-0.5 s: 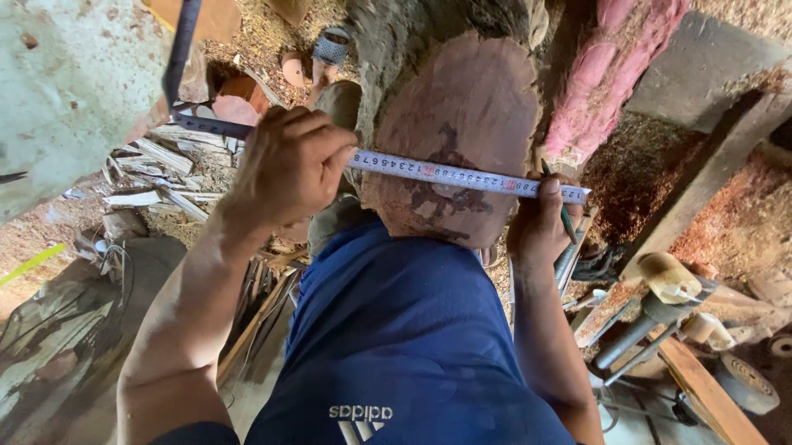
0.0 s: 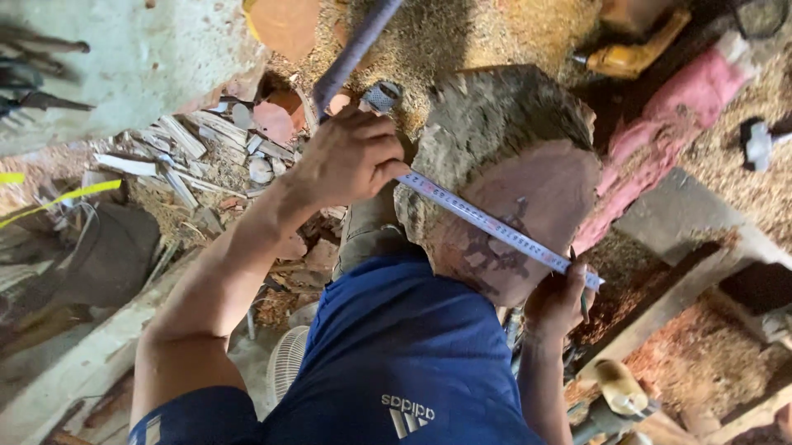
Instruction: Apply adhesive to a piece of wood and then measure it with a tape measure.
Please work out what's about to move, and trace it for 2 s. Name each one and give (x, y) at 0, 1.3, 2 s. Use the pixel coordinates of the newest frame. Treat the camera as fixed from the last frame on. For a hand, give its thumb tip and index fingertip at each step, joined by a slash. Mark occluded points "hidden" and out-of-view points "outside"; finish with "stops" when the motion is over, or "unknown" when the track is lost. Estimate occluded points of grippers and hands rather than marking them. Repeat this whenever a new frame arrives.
green pencil: (579, 287) (588, 292) (595, 292)
left hand: (408, 168)/(394, 166) (382, 138)/(416, 115) (387, 133)/(418, 111)
right hand: (581, 265)/(569, 273) (592, 267)/(578, 264) (597, 261)/(576, 274)

